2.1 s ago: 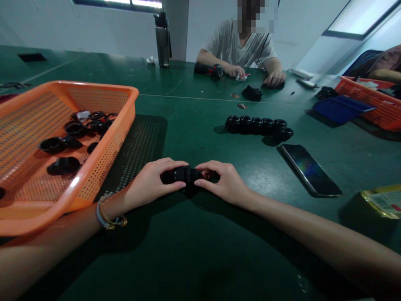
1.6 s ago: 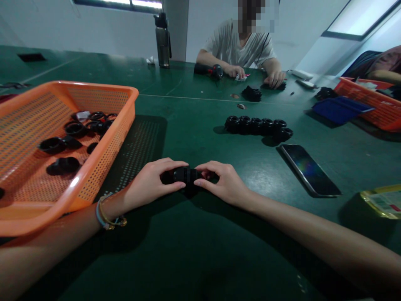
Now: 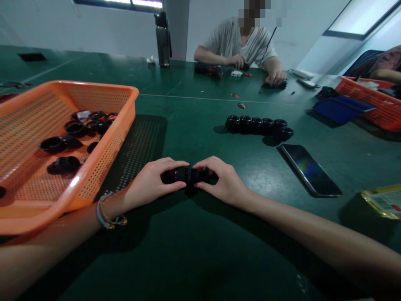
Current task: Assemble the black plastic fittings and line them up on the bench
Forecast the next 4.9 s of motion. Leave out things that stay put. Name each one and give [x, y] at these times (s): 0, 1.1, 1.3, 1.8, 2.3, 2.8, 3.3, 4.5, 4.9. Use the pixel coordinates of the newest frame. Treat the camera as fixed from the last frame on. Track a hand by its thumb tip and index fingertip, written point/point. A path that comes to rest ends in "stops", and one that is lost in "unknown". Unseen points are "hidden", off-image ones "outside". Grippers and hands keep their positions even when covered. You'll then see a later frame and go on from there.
black plastic fitting: [189, 176] [189, 175] [189, 175] [189, 176] [189, 177] [189, 181] [189, 181] [189, 184] [189, 184]
left hand: [185, 183]/[188, 167] [185, 183]/[188, 168] [186, 183]/[189, 168] [185, 184]/[188, 167] [187, 186]/[189, 168] [188, 190]/[190, 175] [190, 190]/[190, 172] [191, 192]/[190, 178] [193, 194]/[190, 178]
right hand: [197, 183]/[193, 172] [195, 183]/[192, 173] [195, 183]/[191, 173] [195, 182]/[191, 173] [195, 180]/[192, 175] [190, 191]/[187, 176] [189, 193]/[189, 173] [192, 193]/[191, 177] [193, 197]/[191, 179]

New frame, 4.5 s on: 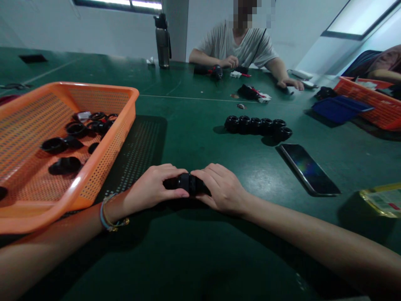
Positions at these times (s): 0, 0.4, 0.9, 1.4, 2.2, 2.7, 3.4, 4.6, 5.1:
black plastic fitting: [189, 184] [190, 184] [188, 185] [189, 185] [190, 181] [191, 179] [191, 179] [193, 176] [191, 167]
left hand: [191, 192]/[190, 178] [193, 194]/[190, 178] [192, 196]/[191, 181] [192, 197]/[190, 180] [191, 187]/[192, 177] [190, 188]/[191, 178] [190, 188]/[191, 176] [191, 184]/[191, 173] [186, 149]/[188, 173]
right hand: [192, 193]/[191, 177] [193, 197]/[191, 179] [190, 197]/[189, 176] [191, 199]/[190, 178] [193, 195]/[189, 173] [192, 192]/[189, 173] [192, 191]/[190, 174] [194, 176]/[192, 171] [199, 160]/[192, 164]

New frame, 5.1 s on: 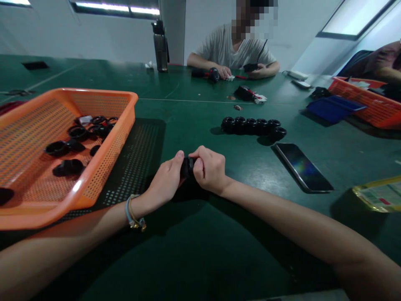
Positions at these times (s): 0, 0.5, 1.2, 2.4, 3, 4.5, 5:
left hand: [183, 150]/[185, 173] [178, 155]/[186, 167] [184, 162]/[183, 167] [183, 155]/[191, 166] [186, 159]/[187, 166] [183, 157]/[186, 165] [185, 156]/[188, 166]
right hand: [196, 160]/[189, 164] [196, 161]/[190, 166] [197, 159]/[196, 169] [198, 161]/[193, 167] [198, 160]/[195, 166] stops

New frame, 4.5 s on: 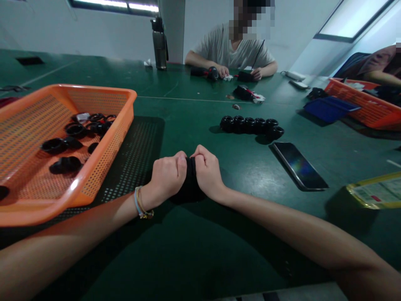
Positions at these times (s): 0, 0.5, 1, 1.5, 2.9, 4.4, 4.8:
right hand: [197, 156]/[196, 164] [199, 155]/[194, 162] [198, 158]/[191, 163] [197, 155]/[194, 162] [196, 158]/[189, 163] [193, 159]/[188, 162] [195, 155]/[192, 161]

